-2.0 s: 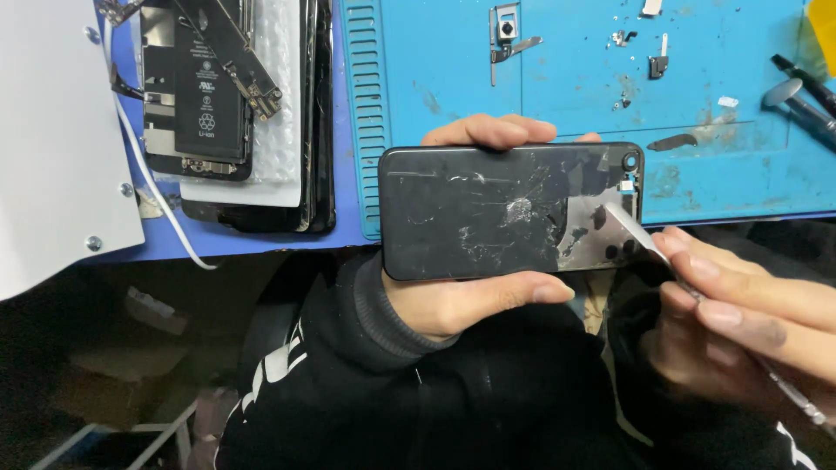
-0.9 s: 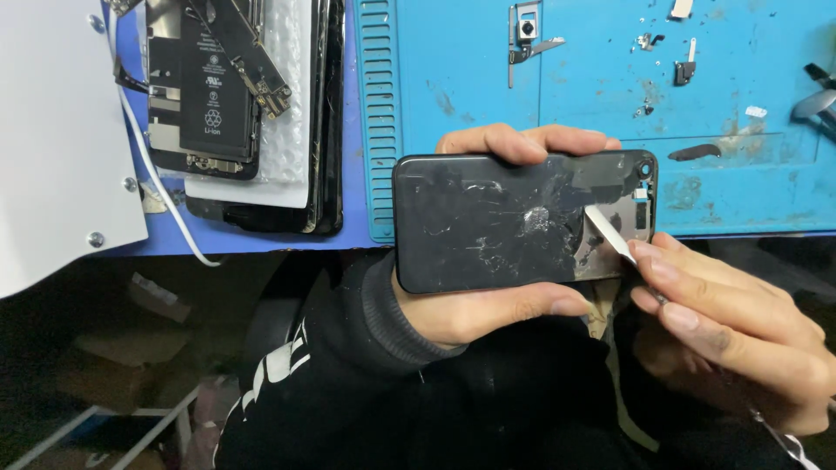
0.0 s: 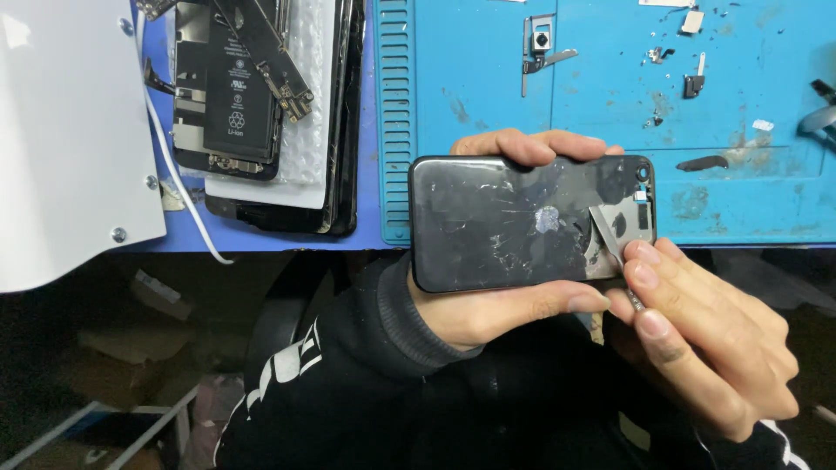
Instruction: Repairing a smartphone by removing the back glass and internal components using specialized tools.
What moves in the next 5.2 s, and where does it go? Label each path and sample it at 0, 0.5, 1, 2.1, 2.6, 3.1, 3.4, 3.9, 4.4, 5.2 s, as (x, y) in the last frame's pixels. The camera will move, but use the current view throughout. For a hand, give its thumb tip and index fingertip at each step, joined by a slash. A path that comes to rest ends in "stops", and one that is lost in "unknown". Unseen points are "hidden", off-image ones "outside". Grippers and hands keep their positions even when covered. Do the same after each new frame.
metal pry tool: (653, 329) (642, 327) (667, 329) (627, 332) (620, 331) (638, 334) (638, 335) (630, 334) (635, 335) (630, 329)
left hand: (583, 280)/(524, 177) (590, 295)/(527, 192) (585, 300)/(528, 191) (585, 302)/(531, 197) (584, 301)/(531, 198) (585, 302)/(531, 201) (586, 302)/(532, 203) (585, 298)/(534, 200) (586, 299)/(536, 198) (587, 296)/(539, 188)
right hand: (605, 300)/(648, 299) (608, 310)/(638, 295) (616, 294)/(667, 300) (610, 296)/(622, 297) (608, 290)/(622, 298) (589, 298)/(631, 302) (588, 297)/(634, 302) (605, 294)/(629, 304) (617, 286)/(630, 295) (614, 285)/(627, 287)

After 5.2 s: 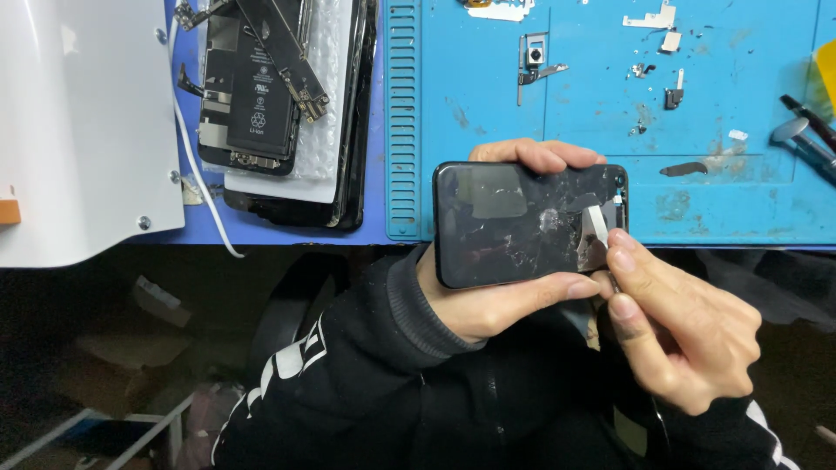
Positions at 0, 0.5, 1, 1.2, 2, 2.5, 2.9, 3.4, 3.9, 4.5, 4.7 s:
metal pry tool: (630, 324) (630, 323) (630, 324) (631, 324) (648, 299) (658, 283) (628, 280) (633, 285) (660, 269) (767, 284) (807, 302)
thin black glass shard: hidden hidden hidden hidden hidden hidden hidden hidden (597, 207) (656, 210) (714, 218)
right hand: (614, 283)/(627, 284) (616, 290)/(625, 286) (618, 290)/(630, 290) (619, 289)/(631, 292) (734, 306)/(788, 265) (614, 216)/(605, 176) (598, 219)/(604, 189) (602, 213)/(612, 192) (603, 227)/(619, 191) (676, 223)/(694, 212) (717, 231)/(727, 222)

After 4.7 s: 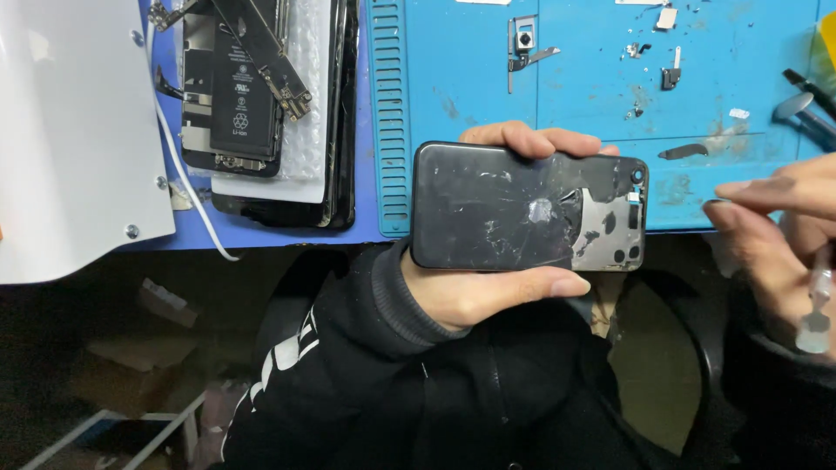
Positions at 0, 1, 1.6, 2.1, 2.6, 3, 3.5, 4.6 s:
black iPhone with cracked back: (529, 210) (558, 221) hidden hidden hidden hidden hidden hidden
metal pry tool: (820, 285) hidden hidden (742, 214) (695, 210) (701, 220) (702, 212) (705, 201)

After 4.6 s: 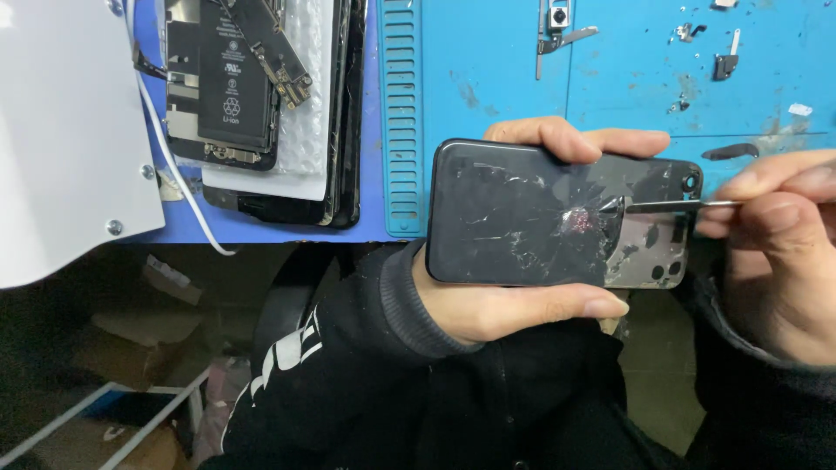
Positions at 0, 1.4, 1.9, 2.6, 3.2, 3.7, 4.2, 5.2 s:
metal pry tool: (731, 204) (728, 196) (730, 179) (729, 172) (734, 176) (737, 175) (733, 181) (720, 237)
right hand: (756, 220)/(775, 221) (741, 185)/(758, 192) (722, 182)/(748, 189) (722, 171)/(759, 168) (721, 178)/(756, 178) (747, 176)/(771, 180) (731, 186)/(762, 181) outside/(802, 244)

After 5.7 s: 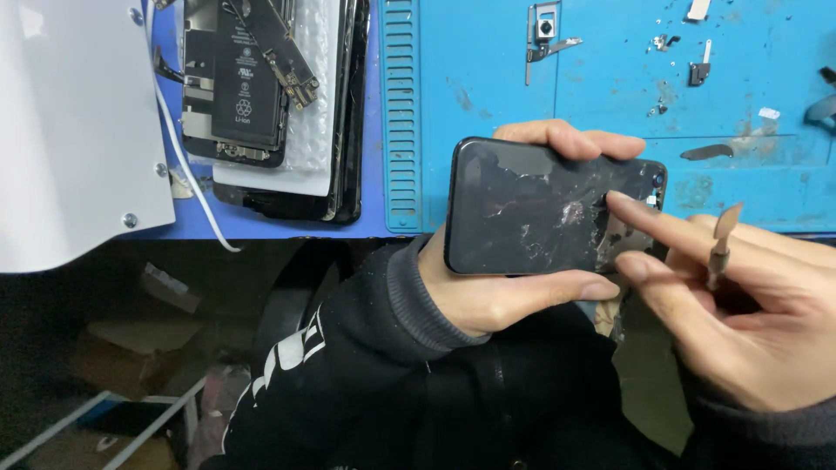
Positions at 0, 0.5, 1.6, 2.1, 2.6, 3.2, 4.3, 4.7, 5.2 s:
black iPhone with cracked back: (555, 211) (557, 213) (561, 209) (560, 211) (565, 210) (561, 210) (557, 197) (549, 195) (555, 198)
metal pry tool: (718, 258) (732, 202) (812, 192) (804, 202) (797, 212) (723, 268) (726, 285) (715, 299) (713, 293)
left hand: (609, 290)/(565, 184) (609, 290)/(570, 185) (590, 294)/(564, 187) (590, 292)/(564, 185) (595, 294)/(565, 185) (598, 294)/(566, 186) (599, 275)/(566, 173) (601, 267)/(556, 176) (608, 275)/(569, 173)
right hand: (636, 259)/(632, 196) (633, 244)/(631, 206) (744, 219)/(744, 214) unknown

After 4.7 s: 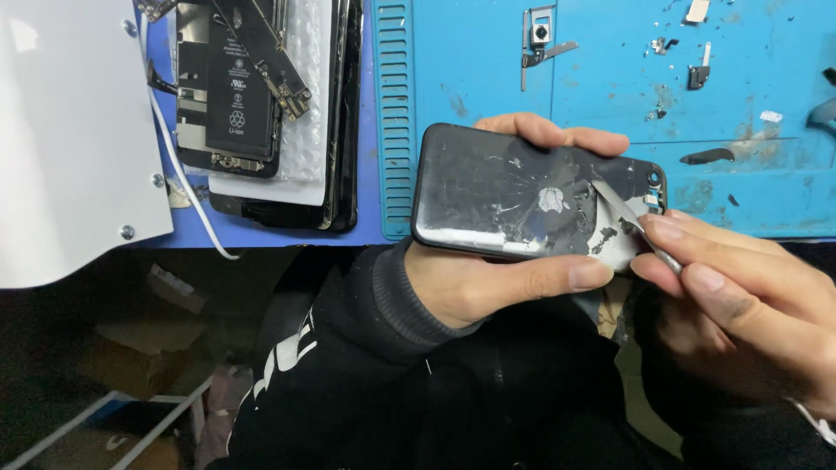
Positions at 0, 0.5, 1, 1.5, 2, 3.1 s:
black iPhone with cracked back: (539, 200) (545, 203) (543, 207) (550, 214) (553, 213) (552, 220)
metal pry tool: (712, 303) (711, 296) (762, 240) (745, 210) (744, 183) (742, 171)
left hand: (592, 272)/(547, 181) (600, 281)/(559, 178) (589, 290)/(558, 183) (589, 292)/(559, 189) (597, 297)/(566, 187) (593, 303)/(565, 194)
right hand: (662, 291)/(691, 261) (665, 273)/(686, 245) (750, 233)/(758, 248) (802, 205)/(767, 193) (785, 199)/(756, 198) (749, 172)/(771, 161)

